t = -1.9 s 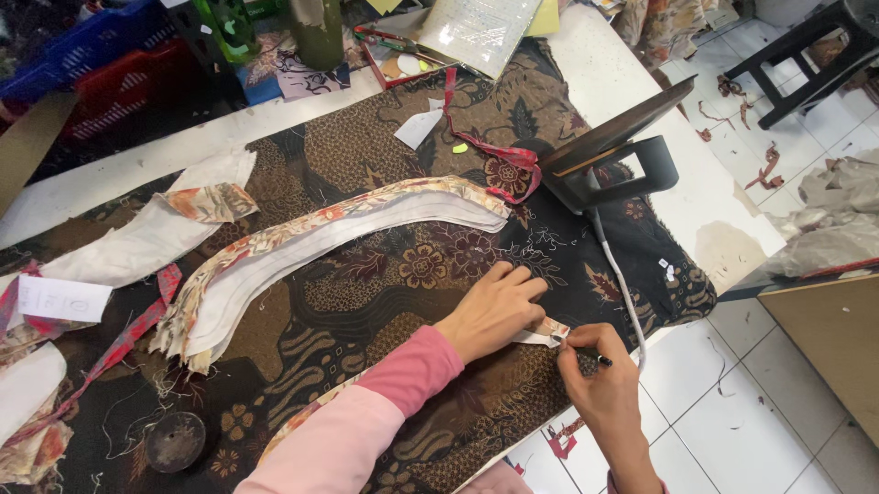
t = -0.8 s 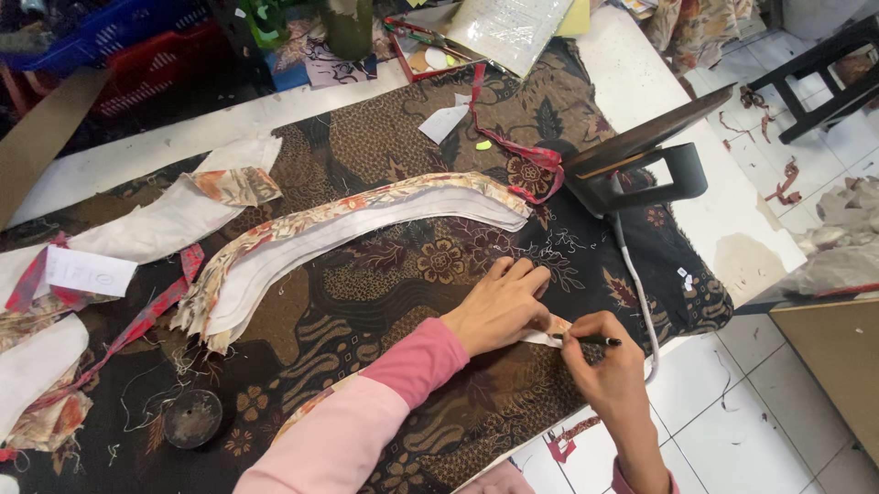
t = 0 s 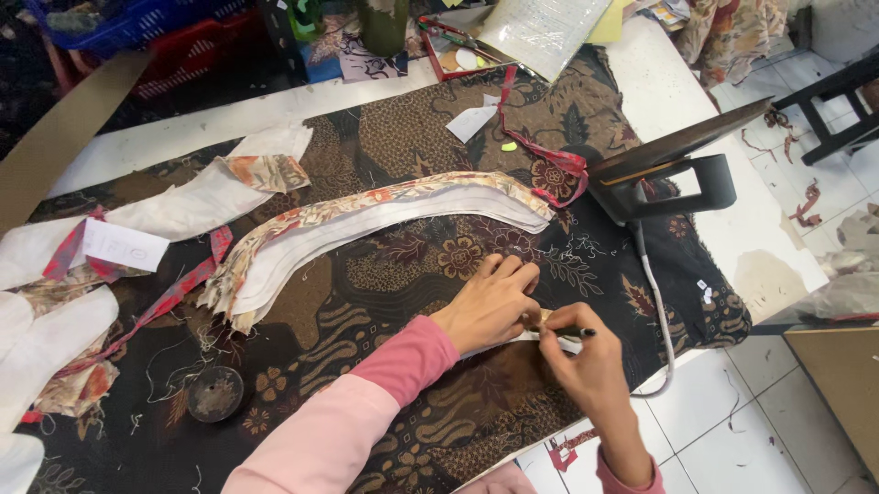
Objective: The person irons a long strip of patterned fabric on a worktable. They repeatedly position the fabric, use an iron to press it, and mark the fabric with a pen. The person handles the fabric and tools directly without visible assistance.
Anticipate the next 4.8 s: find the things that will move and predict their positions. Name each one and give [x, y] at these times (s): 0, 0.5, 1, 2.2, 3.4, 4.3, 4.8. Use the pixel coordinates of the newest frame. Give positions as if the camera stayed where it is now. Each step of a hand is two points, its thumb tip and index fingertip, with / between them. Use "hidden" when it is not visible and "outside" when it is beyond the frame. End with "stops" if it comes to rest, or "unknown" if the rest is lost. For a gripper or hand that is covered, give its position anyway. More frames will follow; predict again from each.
black pen: [563, 331] [575, 329] [594, 332] [550, 335] [513, 344] [507, 348] [485, 353]
curved brown cardboard template: [541, 324] [546, 321] [545, 322] [501, 329] [459, 348] [445, 356] [435, 360]
curved white strip with floral edge: [519, 338] [528, 335] [534, 334] [487, 344] [451, 361] [440, 368] [432, 371]
left hand: [522, 328]/[530, 327] [519, 328]/[530, 327] [521, 329]/[526, 327] [481, 329]/[508, 309] [445, 346]/[472, 322] [428, 356]/[453, 332] [417, 361]/[440, 332]
right hand: [548, 331]/[557, 325] [559, 325]/[565, 322] [573, 325]/[581, 323] [529, 330]/[538, 324] [494, 343]/[502, 336] [486, 348]/[495, 343] [468, 354]/[477, 347]

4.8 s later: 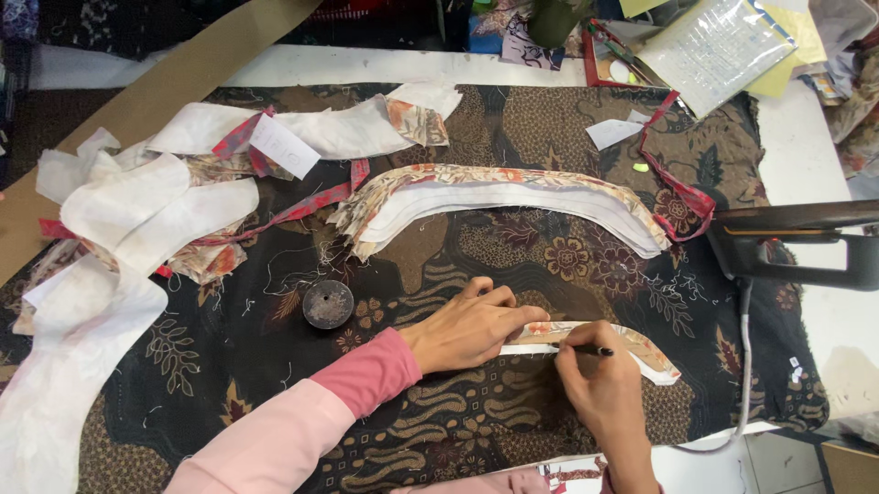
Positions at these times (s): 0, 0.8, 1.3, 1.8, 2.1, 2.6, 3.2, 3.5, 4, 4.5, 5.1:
black pen: [582, 349] [564, 346] [549, 345] [541, 339] [500, 343] [508, 340] [503, 342] [471, 344] [474, 340] [452, 343] [417, 358]
curved brown cardboard template: [527, 339] [519, 338] [509, 337] [504, 335] [536, 333] [483, 338] [483, 335] [508, 334] [500, 331] [483, 333] [478, 334]
curved white strip with floral edge: [522, 349] [514, 348] [505, 346] [500, 342] [538, 325] [479, 345] [479, 327] [509, 325] [503, 322] [483, 324] [479, 344]
left hand: [507, 335]/[543, 315] [503, 335]/[540, 313] [481, 336]/[507, 321] [462, 345]/[467, 339] [461, 347]/[467, 338] [460, 348]/[466, 337] [409, 357]/[415, 348] [402, 363]/[413, 346] [385, 359]/[403, 344] [372, 364]/[376, 356] [370, 366]/[374, 355]
right hand: [564, 344]/[575, 340] [544, 345]/[553, 337] [529, 344]/[540, 336] [521, 338]/[530, 331] [483, 348]/[490, 337] [491, 343]/[499, 334] [483, 343]/[493, 333] [452, 347]/[461, 338] [457, 343]/[465, 332] [433, 349]/[439, 338] [400, 368]/[406, 355]

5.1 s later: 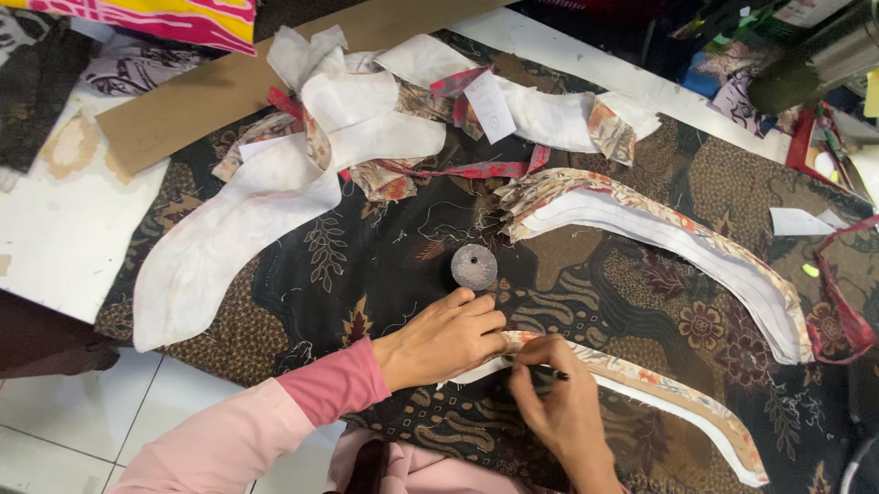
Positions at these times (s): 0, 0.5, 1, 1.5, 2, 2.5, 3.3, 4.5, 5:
black pen: [540, 368] [541, 372] [521, 380] [523, 386] [516, 396] [510, 400] [500, 404] stops
left hand: [495, 353]/[502, 345] [481, 359]/[477, 352] [478, 361]/[477, 353] [465, 368]/[474, 359] [459, 373]/[465, 362] [452, 381]/[466, 363] [448, 370]/[467, 353] [440, 391]/[450, 370] [446, 390]/[450, 370]
right hand: [518, 368]/[530, 360] [517, 367]/[527, 358] [501, 376]/[513, 368] [499, 380]/[509, 372] [491, 388]/[503, 383] [485, 393]/[495, 386] [478, 396]/[491, 392] stops

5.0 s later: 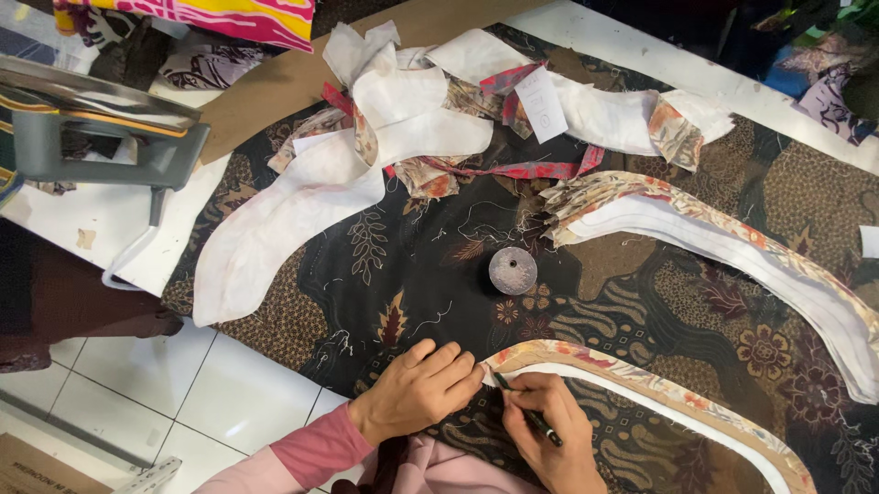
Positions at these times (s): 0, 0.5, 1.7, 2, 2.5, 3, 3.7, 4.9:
black pen: [527, 410] [530, 410] [578, 389] [582, 380] [633, 394] [743, 450] [846, 394] [846, 394]
curved brown cardboard template: [662, 398] [663, 401] [676, 413] [688, 406] [693, 411] [687, 409] [676, 399] [831, 481]
curved white strip with floral edge: [658, 408] [659, 410] [674, 423] [688, 416] [704, 423] [685, 418] [681, 410] [597, 386]
left hand: [473, 386]/[478, 366] [473, 384]/[477, 364] [486, 369]/[517, 360] [491, 375]/[533, 355] [497, 377]/[539, 359] [506, 385]/[531, 362] [488, 356]/[502, 336] [418, 323]/[439, 290]
right hand: [504, 398]/[517, 396] [509, 400]/[523, 398] [550, 379]/[564, 374] [557, 375]/[572, 372] [608, 383]/[624, 382] [714, 430]/[730, 437] [717, 410]/[736, 379] [773, 391]/[802, 402]

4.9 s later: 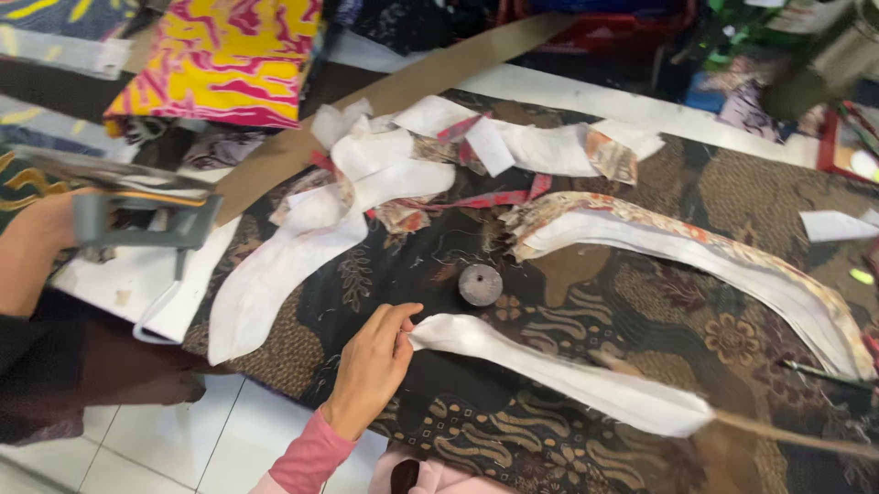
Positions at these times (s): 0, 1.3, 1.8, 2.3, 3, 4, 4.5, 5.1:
curved brown cardboard template: [797, 438] [691, 330] stops
curved white strip with floral edge: [563, 373] [510, 390] [521, 375] [538, 372] [546, 379] [556, 365] [531, 364] [669, 282]
left hand: [401, 336]/[416, 305] [382, 331]/[371, 324] [380, 320]/[381, 306] [404, 334]/[411, 305] [397, 338]/[413, 317] [426, 327]/[425, 315] [428, 334]/[424, 318] [537, 254]/[536, 245]
right hand: [726, 359]/[753, 365] [643, 414]/[670, 390] [686, 440]/[691, 423] [773, 471]/[767, 447] [748, 393]/[743, 361] [582, 422]/[600, 362] [651, 416]/[669, 395] [865, 360]/[861, 346]

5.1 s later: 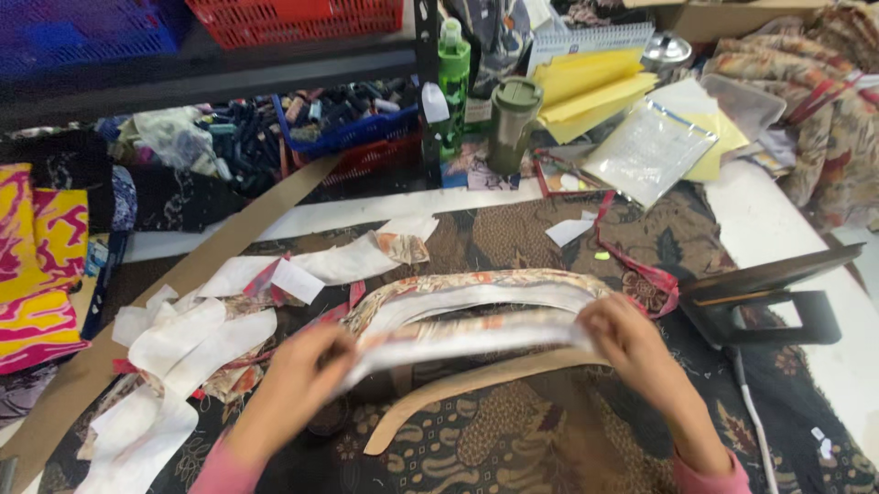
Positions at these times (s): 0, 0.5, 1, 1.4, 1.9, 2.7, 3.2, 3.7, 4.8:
curved brown cardboard template: [492, 373] [492, 373] [492, 373] [492, 373] [492, 373] [492, 373] [492, 373] [502, 352] [532, 334]
curved white strip with floral edge: [467, 336] [483, 276] stops
curved white fabric strip: [162, 343] [162, 343] [144, 356] [166, 401] [442, 433] [500, 415] [486, 428] stops
round metal weight: [327, 417] [327, 417] [327, 417] [327, 417] [327, 417] [327, 417] [324, 394] hidden [260, 399]
left hand: [344, 369]/[342, 361] [395, 311]/[384, 301] [157, 397]/[113, 388] [158, 405]/[161, 397] [370, 492]/[370, 453] [371, 466]/[352, 465] [345, 418]/[313, 366] [312, 412]/[296, 365] [399, 388]/[379, 335]
right hand: [593, 332]/[586, 323] [579, 299]/[569, 276] unknown

